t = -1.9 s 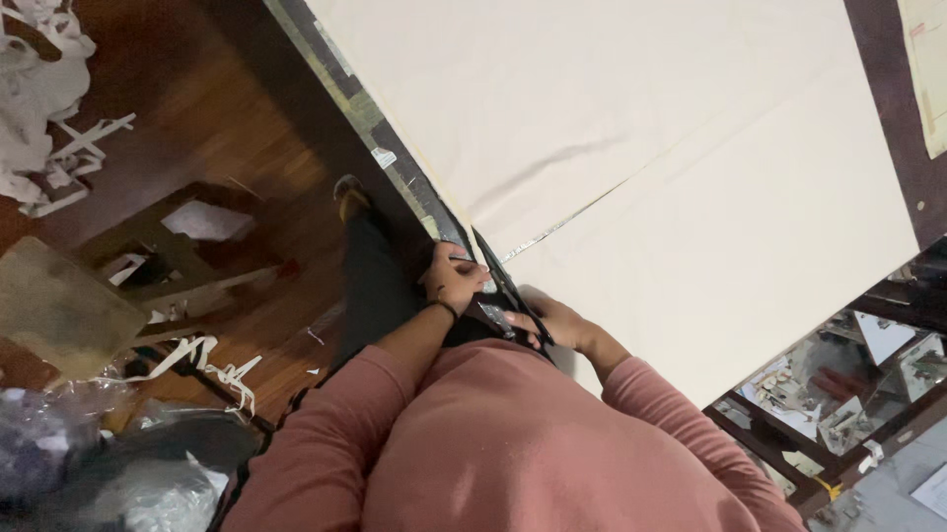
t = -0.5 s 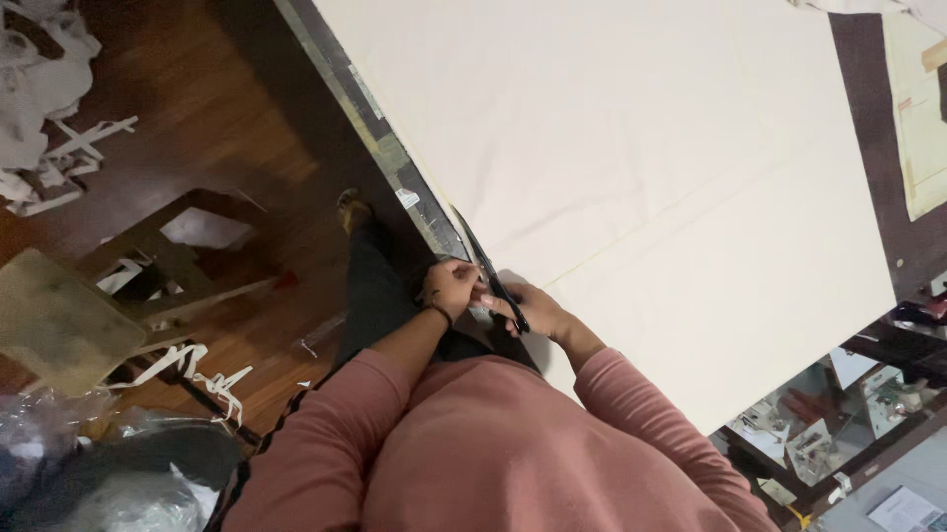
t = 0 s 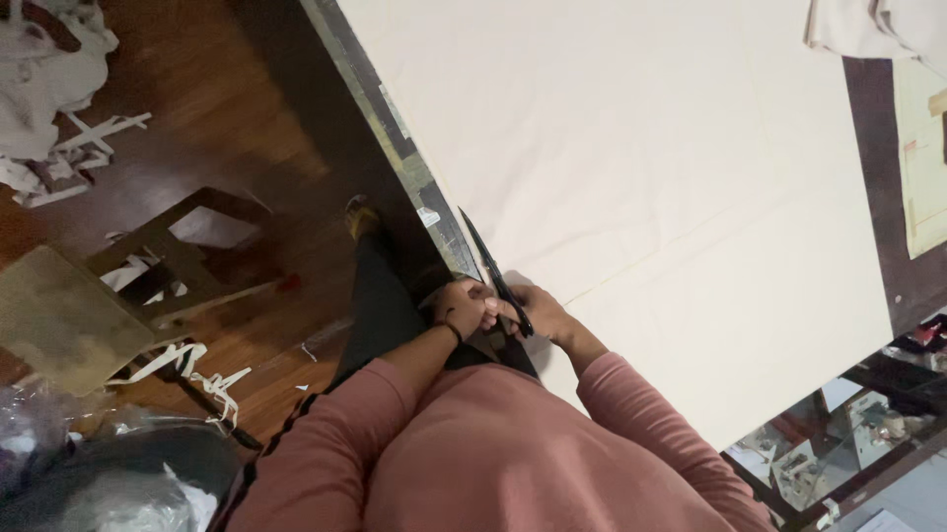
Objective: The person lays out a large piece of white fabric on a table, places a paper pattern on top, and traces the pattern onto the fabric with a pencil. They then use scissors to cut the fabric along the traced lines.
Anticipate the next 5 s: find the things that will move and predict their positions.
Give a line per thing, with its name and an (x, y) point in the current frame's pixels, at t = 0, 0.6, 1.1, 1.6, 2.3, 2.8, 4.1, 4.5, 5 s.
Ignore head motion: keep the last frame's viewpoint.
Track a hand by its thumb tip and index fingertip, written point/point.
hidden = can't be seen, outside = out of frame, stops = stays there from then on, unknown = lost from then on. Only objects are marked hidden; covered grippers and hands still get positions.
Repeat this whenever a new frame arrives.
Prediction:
black tailor's scissors: (496, 275) (480, 244) (467, 221) (445, 183) (426, 149) (408, 127) (339, 85) (348, 74) (373, 78)
large white fabric: (651, 185) (651, 185) (651, 185) (651, 185) (651, 185) (651, 185) (536, 69) (538, 68) (545, 49)
thin white fabric strip: (476, 263) (471, 257) (457, 252) (440, 226) (424, 210) (408, 205) (378, 181) hidden hidden
left hand: (494, 303)/(495, 302) (492, 308)/(504, 327) (466, 311)/(465, 311) (445, 306)/(441, 325) (432, 309)/(422, 322) (417, 317)/(407, 330) (319, 33)/(359, 42) (328, 40)/(362, 38) (337, 36)/(356, 30)
right hand: (480, 310)/(499, 324) (465, 274)/(486, 292) (455, 254)/(477, 271) (433, 216)/(459, 240) (413, 181)/(440, 205) (399, 159)/(430, 185) (287, 80)/(282, 131) (297, 77)/(302, 128) (334, 97)/(345, 135)

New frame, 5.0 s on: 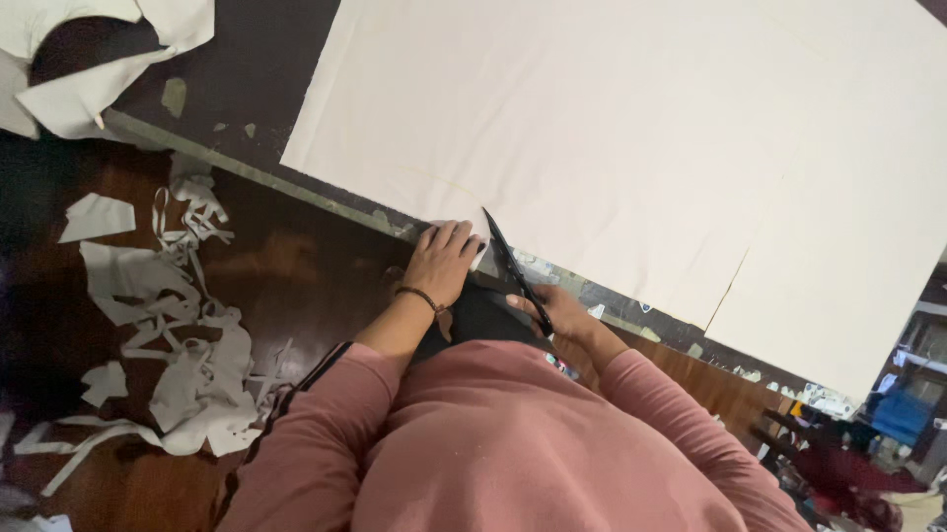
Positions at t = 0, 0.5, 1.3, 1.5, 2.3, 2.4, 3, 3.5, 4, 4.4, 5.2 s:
black tailor's scissors: (516, 272) (517, 244) (506, 208) (497, 201) (456, 182) (457, 183) (423, 171) (385, 193) (338, 200) (337, 191) (340, 147)
large white fabric: (621, 163) (630, 141) (630, 110) (630, 103) (611, 68) (612, 59) (600, 58) (593, 70) (582, 95) (595, 95) (585, 86)
left hand: (472, 262)/(478, 247) (479, 268)/(477, 248) (485, 266)/(480, 252) (484, 265)/(480, 251) (483, 263)/(481, 249) (482, 264)/(481, 248) (477, 259)/(473, 252) (313, 169)/(327, 151) (297, 172)/(314, 157) (295, 170)/(313, 160) (285, 169)/(305, 159)
right hand: (507, 307)/(528, 323) (517, 283)/(541, 292) (514, 249)/(543, 245) (505, 241)/(534, 237) (468, 222)/(499, 217) (469, 221)/(499, 213) (435, 212)/(466, 203) (361, 220)/(390, 242) (299, 223)/(318, 256) (296, 210)/(317, 248) (298, 160)/(319, 202)

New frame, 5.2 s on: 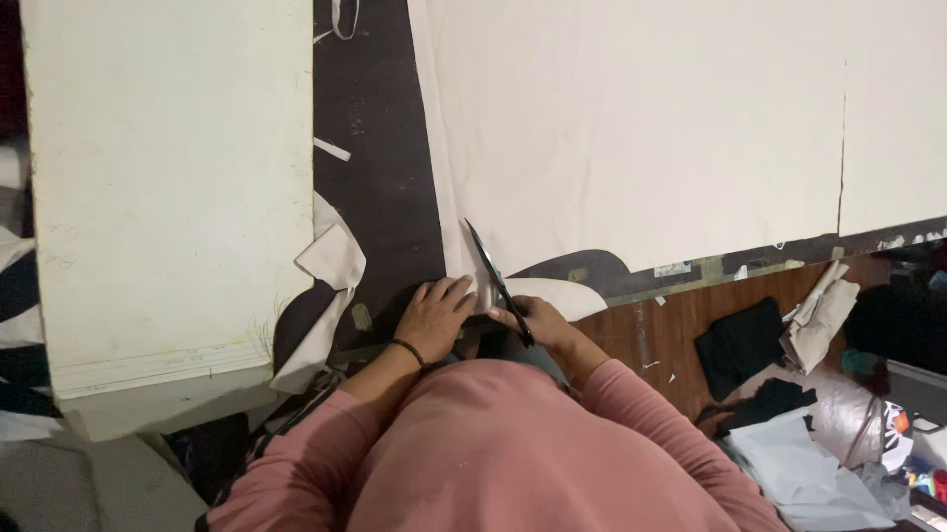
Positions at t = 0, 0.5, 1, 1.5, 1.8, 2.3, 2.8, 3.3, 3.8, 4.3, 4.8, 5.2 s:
black tailor's scissors: (500, 285) (486, 257) (471, 257) (416, 231) (417, 224) (435, 237) (464, 225) (476, 202) (474, 198) (469, 223) (599, 323) (775, 286)
large white fabric: (673, 126) (679, 110) (656, 102) (597, 111) (587, 107) (591, 110) (618, 107) (638, 101) (634, 96) (637, 110) (614, 80) (643, 74)
left hand: (464, 323)/(474, 307) (466, 328)/(467, 314) (424, 257)/(434, 245) (415, 189)/(446, 179) (416, 191)/(448, 181) (417, 192)/(449, 183) (415, 202)/(440, 191) (417, 205)/(435, 194) (417, 204)/(434, 195) (420, 202)/(432, 194) (457, 248)/(465, 240) (503, 240)/(499, 236)
right hand: (485, 318)/(506, 334) (475, 294)/(493, 311) (451, 289)/(467, 313) (384, 236)/(371, 271) (383, 227)/(370, 263) (405, 245)/(399, 280) (432, 246)/(444, 286) (449, 228)/(468, 263) (449, 218)/(467, 247) (446, 256)/(465, 283) (570, 350)/(582, 368) (747, 293)/(742, 312)

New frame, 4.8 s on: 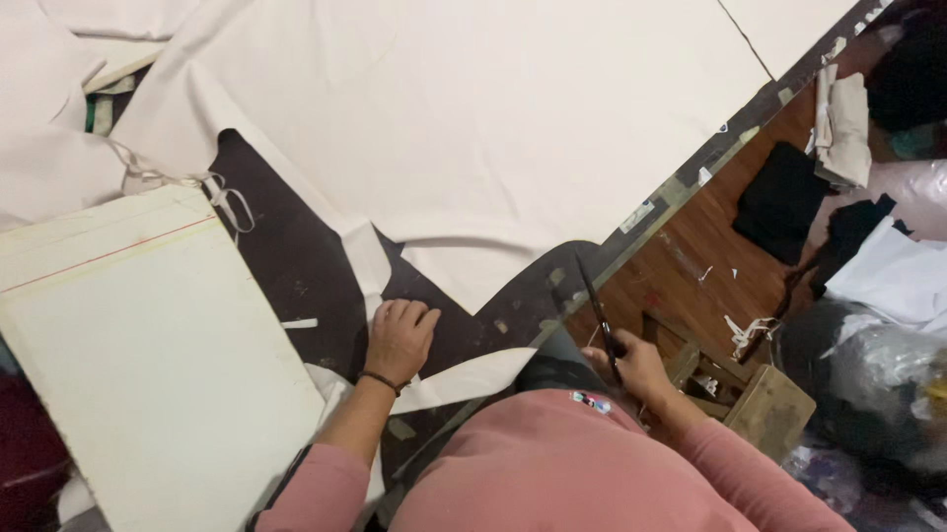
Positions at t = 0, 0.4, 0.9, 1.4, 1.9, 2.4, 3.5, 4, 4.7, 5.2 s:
black tailor's scissors: (599, 315) (740, 179) (651, 207) (597, 212) stops
large white fabric: (473, 118) (502, 83) (546, 34) (563, 18) outside outside outside outside stops
left hand: (438, 332)/(441, 320) (475, 297)/(470, 294) (442, 212)/(430, 211) (454, 208)/(435, 208) (400, 192)/(396, 190) (333, 157)/(320, 176) (317, 167)/(312, 183) (410, 55)/(399, 69) (406, 30)/(401, 34) (406, 36)/(400, 42)
right hand: (587, 355)/(609, 362) (718, 202)/(728, 217) (692, 227)/(694, 215) (666, 174)/(657, 146) (706, 36)/(690, 25) outside outside outside outside outside

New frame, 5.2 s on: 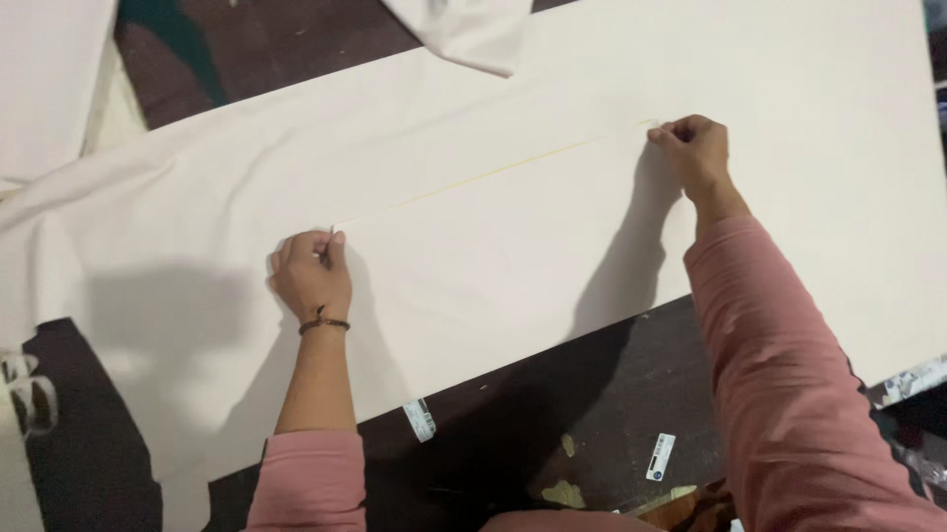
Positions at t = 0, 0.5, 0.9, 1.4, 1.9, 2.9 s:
large white fabric: (511, 222) (417, 232) (414, 235) (423, 232) (423, 237) (512, 261)
left hand: (341, 245)/(328, 253) (307, 279)/(305, 269) (160, 349)/(149, 349) (153, 344)/(153, 348) (240, 373)/(182, 350) outside/(186, 528)
right hand: (649, 135)/(661, 137) (632, 147)/(646, 154) (619, 184)/(630, 177) (619, 183)/(631, 177) (580, 218)/(610, 176) outside

